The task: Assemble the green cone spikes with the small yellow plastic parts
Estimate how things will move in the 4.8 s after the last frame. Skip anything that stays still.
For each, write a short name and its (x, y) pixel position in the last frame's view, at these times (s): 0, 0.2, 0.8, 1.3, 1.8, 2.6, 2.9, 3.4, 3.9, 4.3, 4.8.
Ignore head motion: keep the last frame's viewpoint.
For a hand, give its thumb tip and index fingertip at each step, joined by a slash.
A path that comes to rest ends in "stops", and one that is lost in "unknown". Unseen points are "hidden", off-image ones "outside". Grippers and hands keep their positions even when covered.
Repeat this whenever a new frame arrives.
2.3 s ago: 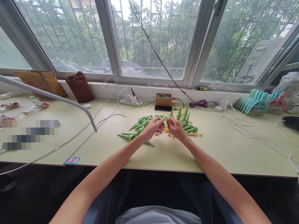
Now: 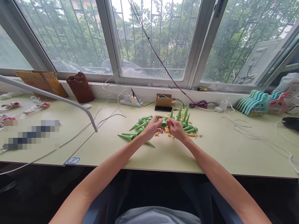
left hand: (165, 119)/(163, 118) (166, 120)/(163, 117) (167, 123)/(166, 122) (168, 125)/(167, 122) (167, 126)/(169, 123) (168, 127)/(167, 124) (169, 125)/(165, 123) (167, 121)/(164, 123) (167, 121)/(164, 125) (166, 121)/(165, 124) (169, 124)/(164, 127)

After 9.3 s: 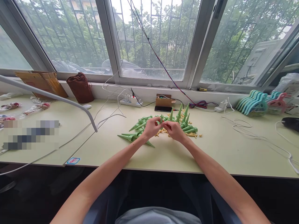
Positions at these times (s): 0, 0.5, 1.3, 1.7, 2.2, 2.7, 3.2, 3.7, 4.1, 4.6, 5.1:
left hand: (166, 123)/(163, 125) (164, 124)/(163, 126) (165, 123)/(163, 126) (165, 122)/(164, 124) (165, 120)/(163, 122) (165, 121)/(163, 123) (166, 121)/(163, 123) (166, 123)/(164, 124) (165, 119)/(164, 120) stops

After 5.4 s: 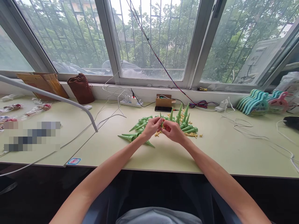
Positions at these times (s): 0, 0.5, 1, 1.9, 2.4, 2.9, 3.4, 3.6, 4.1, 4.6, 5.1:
green plastic cone spike: (162, 120) (161, 120) (161, 120) (159, 122) (158, 128) (159, 133) (159, 134) (159, 133) (160, 130) stops
left hand: (164, 119)/(164, 124) (165, 120)/(162, 125) (164, 119)/(161, 126) (163, 118)/(159, 124) (163, 121)/(158, 126) (165, 126)/(160, 131) (163, 126)/(159, 131) (162, 124)/(158, 128) (162, 122)/(159, 126) (164, 129)/(162, 130) (164, 129)/(161, 127)
right hand: (162, 129)/(166, 130) (161, 129)/(166, 131) (161, 130)/(166, 131) (165, 123)/(166, 127) (163, 131)/(162, 133) (165, 133)/(164, 134) (163, 129)/(164, 131) (164, 127)/(165, 130) (165, 125)/(162, 124) (165, 124)/(165, 125) (165, 124)/(166, 124)

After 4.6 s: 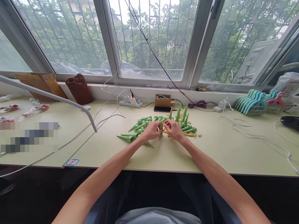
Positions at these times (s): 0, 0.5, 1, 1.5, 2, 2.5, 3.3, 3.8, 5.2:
green plastic cone spike: (160, 129) (160, 129) (159, 130) (159, 130) (159, 130) (159, 130) (160, 128) (159, 127) (157, 122)
left hand: (163, 130)/(162, 131) (163, 130)/(161, 127) (165, 127)/(161, 128) (165, 126)/(162, 128) (166, 123)/(161, 128) (165, 123)/(162, 127) (164, 128)/(162, 128) (162, 130)/(162, 130) (165, 121)/(161, 123)

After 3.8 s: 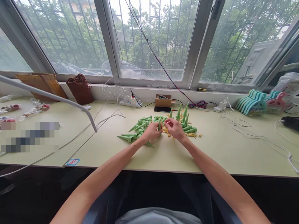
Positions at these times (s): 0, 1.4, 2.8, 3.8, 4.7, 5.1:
left hand: (163, 130)/(162, 130) (165, 121)/(162, 123) (163, 121)/(161, 126) stops
right hand: (164, 123)/(165, 125) (166, 121)/(166, 124) (162, 125)/(163, 126) (161, 125)/(163, 129) stops

